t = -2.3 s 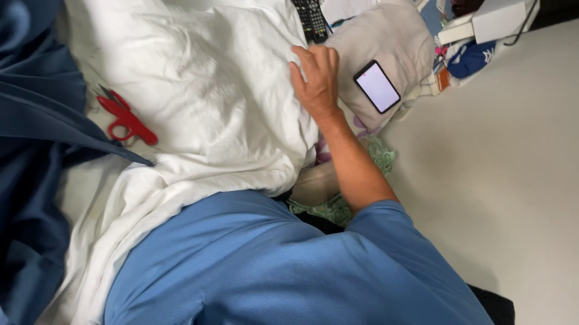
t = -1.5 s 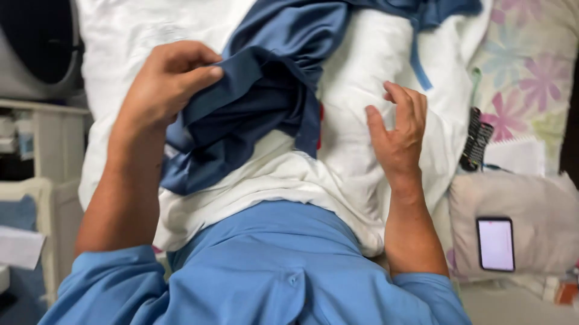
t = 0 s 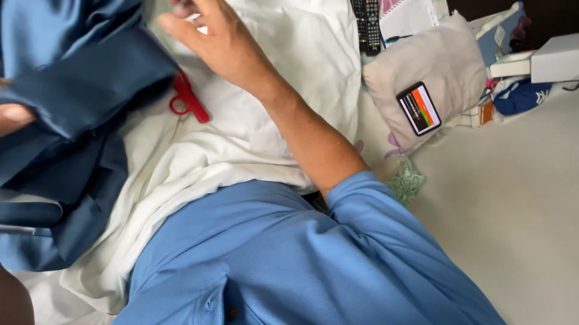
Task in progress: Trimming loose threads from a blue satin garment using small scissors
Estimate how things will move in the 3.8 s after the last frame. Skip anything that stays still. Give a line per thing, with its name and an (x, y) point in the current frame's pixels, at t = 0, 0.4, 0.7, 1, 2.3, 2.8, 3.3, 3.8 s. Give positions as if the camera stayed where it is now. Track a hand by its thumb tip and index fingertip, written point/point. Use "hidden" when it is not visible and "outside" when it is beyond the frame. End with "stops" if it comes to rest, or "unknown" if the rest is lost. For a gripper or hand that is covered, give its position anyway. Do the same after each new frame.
blue satin garment: hidden hidden hidden (83, 103) outside (0, 20) (5, 18) (23, 25)
small red thread scissors: (188, 97) (200, 81) (198, 83) (260, 82) (65, 112) (70, 99) (91, 86) (109, 55)
right hand: (173, 27)/(178, 24) (198, 110)/(214, 94) (198, 105)/(209, 88) (260, 98)/(253, 65) (78, 113)/(44, 84) (54, 106)/(61, 88) (76, 72)/(75, 71) (98, 25)/(94, 25)

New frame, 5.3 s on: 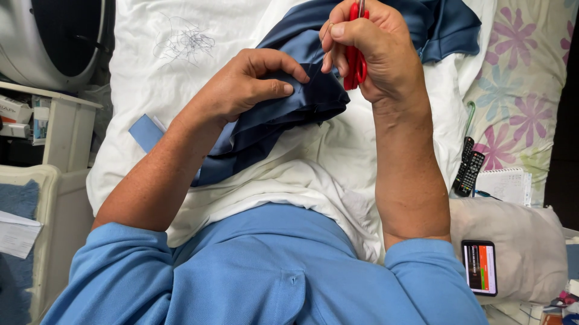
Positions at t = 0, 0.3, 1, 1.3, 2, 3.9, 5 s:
blue satin garment: (303, 47) (300, 49) (325, 44) (321, 44) (321, 42) (302, 71) (302, 88)
small red thread scissors: (355, 54) (346, 52) (329, 96) (324, 97) (318, 94) hidden hidden
left hand: (294, 90)/(306, 79) (300, 99)/(298, 98) (299, 73)/(291, 81) (299, 76)/(292, 83) (297, 73)/(289, 81) (281, 110)/(281, 87) (280, 125)/(290, 112)
right hand: (332, 30)/(333, 35) (323, 29)/(327, 32) (318, 106)/(315, 83) (313, 104)/(328, 104) (304, 98)/(312, 90) unknown

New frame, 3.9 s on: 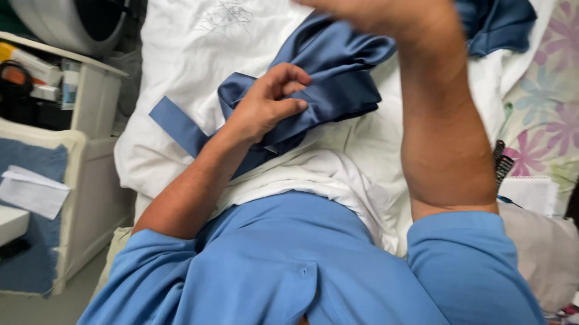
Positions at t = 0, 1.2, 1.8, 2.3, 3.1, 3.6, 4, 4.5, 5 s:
blue satin garment: (330, 68) (329, 85) (321, 60) (336, 44) (334, 40) (335, 41) (334, 42) (331, 50) (337, 42)
small red thread scissors: hidden hidden (378, 34) (335, 92) (337, 85) (337, 86) (337, 87) (368, 66) (350, 78)
left hand: (306, 107)/(308, 83) (305, 122)/(316, 108) (297, 72)/(297, 62) (306, 68)/(298, 40) (310, 63)/(301, 35) (309, 65)/(301, 37) (309, 68)/(302, 40) (307, 66)/(301, 44) (304, 80)/(301, 43)

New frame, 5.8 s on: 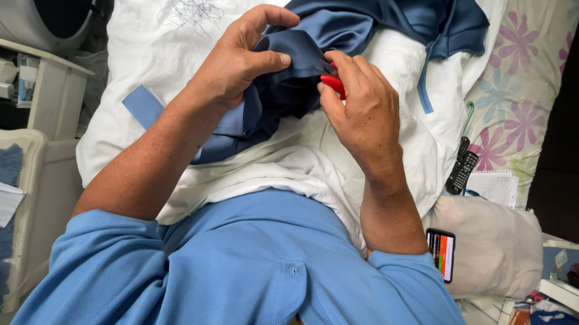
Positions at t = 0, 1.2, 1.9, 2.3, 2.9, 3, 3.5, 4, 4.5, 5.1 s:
blue satin garment: (321, 38) (324, 38) (325, 44) (321, 41) (320, 41) (318, 38) (313, 62) (319, 69) (311, 66) (315, 59)
small red thread scissors: (332, 81) (334, 78) (339, 95) (340, 83) (334, 79) (338, 81) outside (317, 7) (379, 68) (370, 34)
left hand: (288, 65)/(294, 24) (291, 69)/(299, 28) (298, 56)/(301, 18) (292, 50)/(298, 15) (289, 54)/(294, 18) (285, 50)/(292, 16) (295, 94)/(298, 72) (274, 83)/(279, 80) (236, 50)/(262, 44) (306, 64)/(312, 50)
right hand: (326, 86)/(328, 59) (322, 79)/(329, 54) (312, 83)/(315, 86) (318, 77)/(317, 84) (312, 72)/(311, 80) (314, 76)/(313, 83) outside (296, 36)/(290, 46) (347, 79)/(336, 63) (346, 47)/(356, 17)

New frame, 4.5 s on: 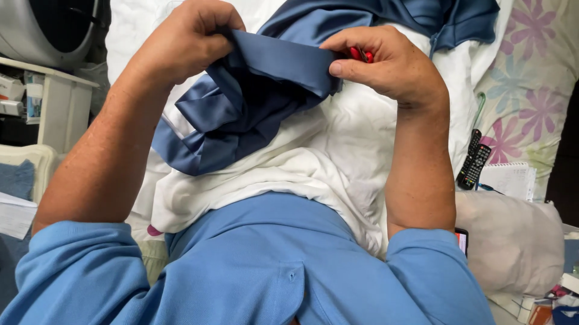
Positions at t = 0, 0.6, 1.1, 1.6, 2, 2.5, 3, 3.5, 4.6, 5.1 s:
blue satin garment: (294, 59) (297, 51) (315, 29) (316, 29) (315, 29) (311, 35) (315, 30) (316, 29) (318, 29) (316, 40)
small red thread scissors: (361, 55) (349, 22) (323, 74) (323, 74) (324, 72) (354, 66) (326, 69) (326, 70) (322, 72) (333, 96)
left hand: (218, 49)/(243, 40) (288, 57)/(293, 43) (291, 52)/(293, 37) (292, 54)/(293, 39) (291, 54)/(287, 36) (276, 58)/(281, 33) (268, 63)/(278, 35) (271, 64)/(281, 36) (275, 68)/(286, 42) (288, 60)/(291, 31)
right hand: (331, 68)/(318, 54) (326, 36)/(333, 5) (321, 78)/(318, 58) (323, 75)/(320, 60) (315, 77)/(318, 50) (336, 73)/(343, 39) (326, 71)/(322, 48) (331, 72)/(324, 49) (322, 71)/(321, 50) (309, 85)/(307, 88)

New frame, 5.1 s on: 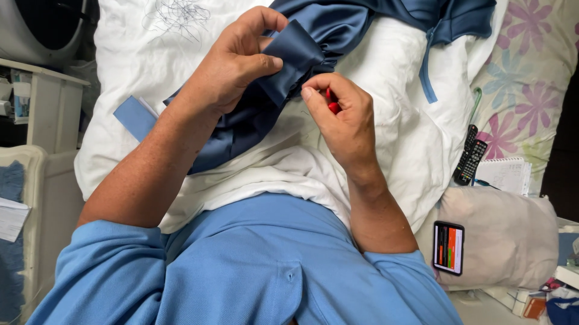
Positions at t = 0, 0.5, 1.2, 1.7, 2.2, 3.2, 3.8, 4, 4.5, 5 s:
blue satin garment: (312, 43) (308, 45) (299, 41) (272, 61) (294, 51) (294, 35) (285, 28) (283, 30) (283, 26) (288, 30)
small red thread scissors: (331, 101) (322, 98) (342, 73) hidden hidden (351, 18) (298, 66) (296, 66) (299, 65) (325, 59)
left hand: (284, 65)/(286, 35) (284, 61)/(282, 32) (267, 68)/(268, 42) (290, 130)/(296, 120) (265, 93)/(267, 89) (262, 43)/(268, 29) (265, 45)/(271, 32) (265, 45)/(270, 32) (266, 44)/(268, 30) (253, 50)/(258, 27)
right hand: (307, 90)/(304, 93) (301, 94)/(301, 103) (312, 66)/(311, 70) outside outside (327, 31)/outside (296, 73)/(298, 60) (297, 73)/(299, 61) (288, 72)/(300, 46) (306, 67)/(316, 37)

